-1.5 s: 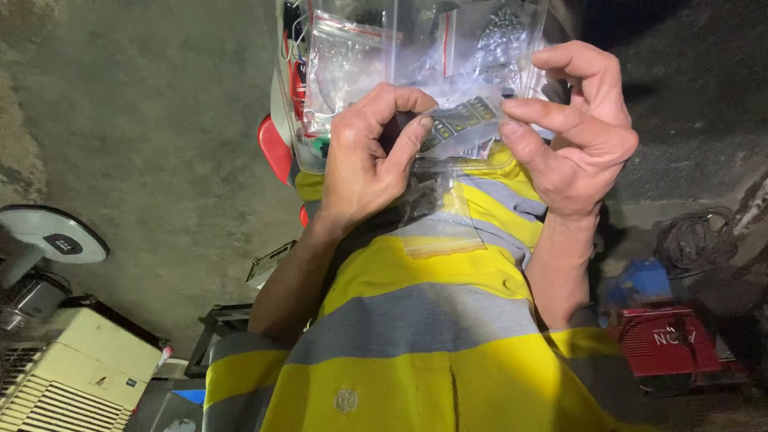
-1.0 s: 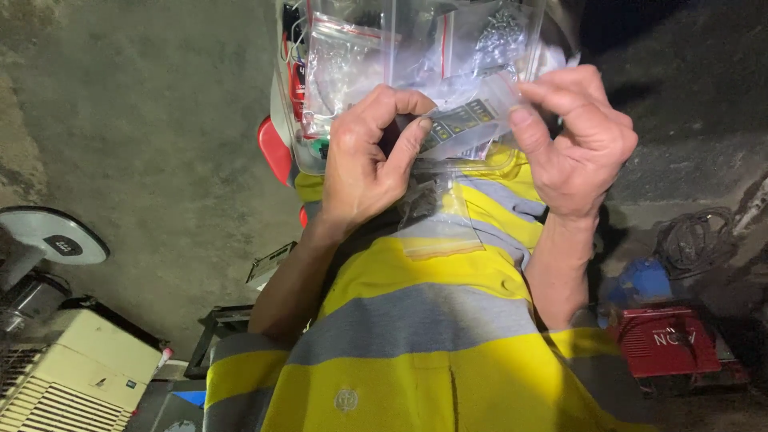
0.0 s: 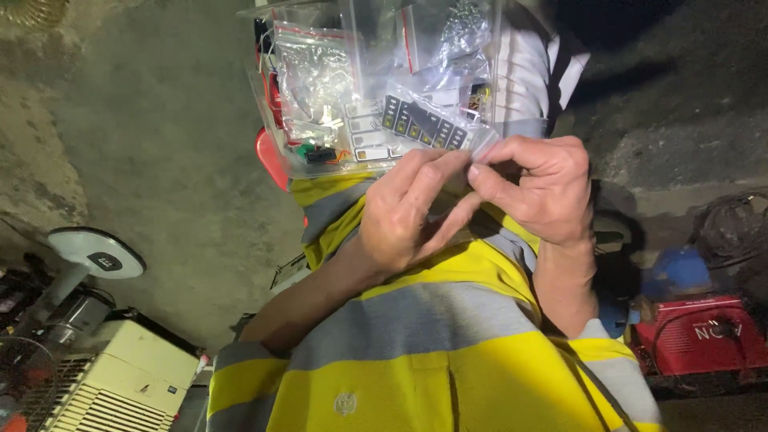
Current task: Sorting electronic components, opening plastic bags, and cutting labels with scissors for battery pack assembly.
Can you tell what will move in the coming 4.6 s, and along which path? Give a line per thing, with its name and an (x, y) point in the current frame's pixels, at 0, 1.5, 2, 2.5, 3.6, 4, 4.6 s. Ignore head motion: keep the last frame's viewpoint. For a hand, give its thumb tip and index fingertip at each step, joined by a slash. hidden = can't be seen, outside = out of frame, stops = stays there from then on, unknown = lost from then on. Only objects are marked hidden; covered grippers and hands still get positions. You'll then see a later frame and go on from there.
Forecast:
small clear zip bag: (434, 125) (445, 114) (446, 114) (438, 115) (441, 117) stops
black and yellow label strip: (424, 124) (433, 111) (433, 111) (427, 113) (431, 114) stops
left hand: (477, 200)/(472, 154) (466, 176)/(470, 150) (466, 174)/(470, 151) (468, 172)/(475, 153) (480, 183)/(476, 152) (470, 164)/(480, 152) (469, 161)/(476, 153)

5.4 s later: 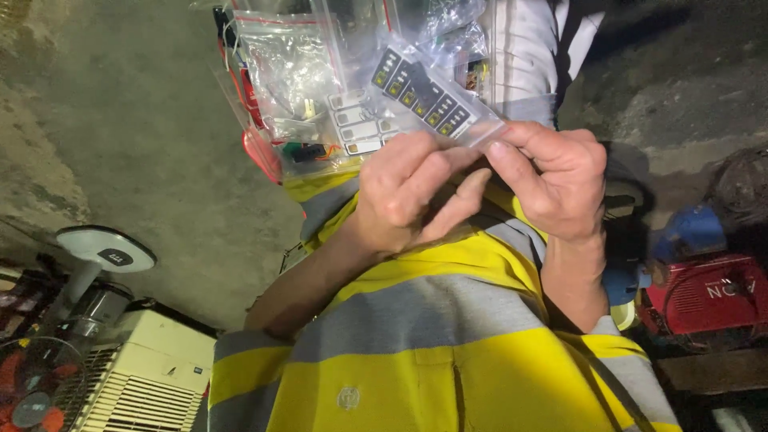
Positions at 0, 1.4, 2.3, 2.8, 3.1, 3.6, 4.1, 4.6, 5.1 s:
small clear zip bag: (433, 98) (448, 93) (433, 94) (423, 124) (455, 129) (465, 145) (456, 152) (456, 157) (458, 159)
black and yellow label strip: (421, 94) (438, 88) (421, 88) (413, 119) (439, 124) (450, 146) (443, 157) (442, 165) (446, 156)
left hand: (482, 182)/(479, 153) (464, 157)/(472, 151) (456, 151)/(445, 152) (465, 174)/(461, 163) (409, 197)/(432, 169) (406, 160)/(399, 102) (398, 179)/(399, 119) (417, 198)/(393, 130) (414, 172)/(397, 127)
right hand: (496, 140)/(478, 138) (473, 147)/(484, 147) (474, 163)/(474, 164) (479, 127)/(474, 120) (491, 139)/(498, 122) (507, 141)/(512, 112) (502, 138)/(494, 106) (478, 149)/(487, 119) (482, 163)/(484, 126)

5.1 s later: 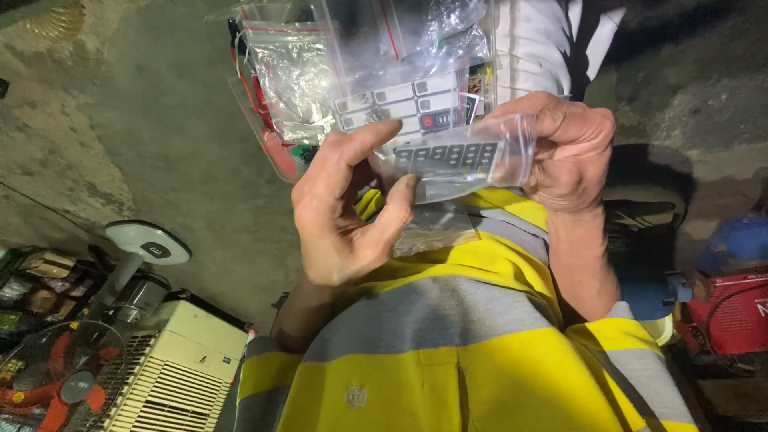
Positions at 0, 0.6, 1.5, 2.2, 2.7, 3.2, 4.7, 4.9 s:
small clear zip bag: (458, 160) (448, 165) (437, 164) (410, 157) (381, 96) (375, 115) (422, 162) (420, 166)
black and yellow label strip: (446, 157) (436, 163) (415, 167) (390, 159) (364, 105) (363, 128) (422, 144) (469, 117)
left hand: (412, 173)/(392, 128) (430, 167)/(419, 145) (446, 167)/(411, 165) (417, 148)/(391, 142) (367, 126)/(347, 77) (355, 130)/(345, 90) (395, 164)/(378, 108) (398, 168)/(380, 96)
right hand: (486, 164)/(489, 127) (474, 187)/(480, 127) (451, 163)/(460, 131) (554, 99)/(551, 88) unknown

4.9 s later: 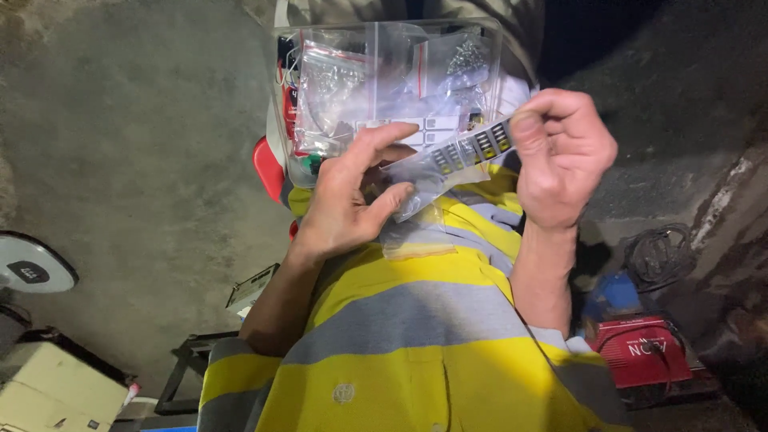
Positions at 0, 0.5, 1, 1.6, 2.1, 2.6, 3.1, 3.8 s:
small clear zip bag: (434, 180) (438, 163) (440, 137) (455, 106) hidden hidden hidden hidden
black and yellow label strip: (472, 149) (547, 135) (582, 131) (481, 138) (442, 154) (421, 144) (426, 121) (413, 58)
left hand: (411, 182)/(414, 119) (394, 160)/(405, 117) (389, 159)/(416, 121) (440, 170)/(425, 109) (460, 172)/(445, 141) (431, 151)/(412, 127) (439, 123)/(424, 117) (421, 57)/(408, 58)
right hand: (524, 108)/(523, 106) (605, 108)/(607, 103) (644, 105)/(641, 100) (526, 132)/(550, 92) (485, 146)/(508, 112) (730, 75)/(759, 31) unknown

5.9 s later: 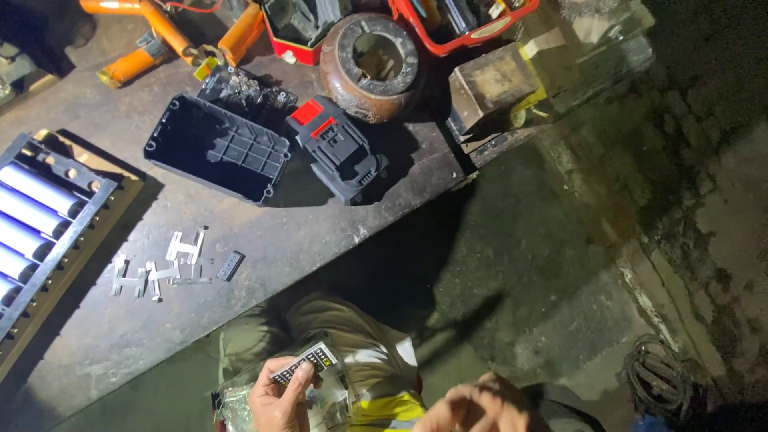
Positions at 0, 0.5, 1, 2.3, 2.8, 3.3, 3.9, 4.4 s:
black and yellow label strip: (304, 365) (304, 361) (303, 359) (304, 354) (308, 356) (306, 349) stops
left hand: (305, 364)/(300, 366) (310, 361)/(307, 362) (309, 359)/(302, 358) (308, 351)/(302, 356) (313, 352)/(303, 388) (309, 346)/(304, 351) stops
right hand: (473, 410)/(478, 399) (490, 394)/(501, 390) (509, 189)/(527, 134) unknown

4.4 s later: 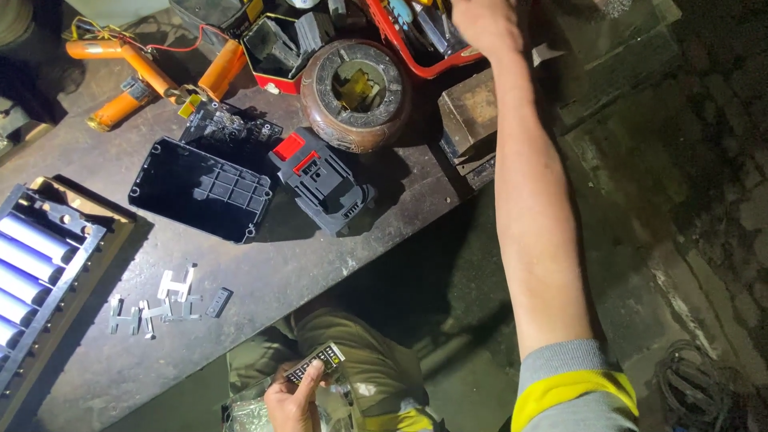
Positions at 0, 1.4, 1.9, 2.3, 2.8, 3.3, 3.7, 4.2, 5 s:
black and yellow label strip: (313, 364) outside outside outside outside (262, 416) outside outside outside
red-handled scissors: hidden outside outside outside outside (261, 410) outside outside (279, 422)
left hand: (317, 363)/(311, 368) outside outside outside outside (283, 418)/(285, 405) outside outside outside
right hand: outside outside outside outside (367, 167)/(375, 157) (442, 120)/(444, 130) (353, 404)/(350, 398) outside/(304, 422) outside

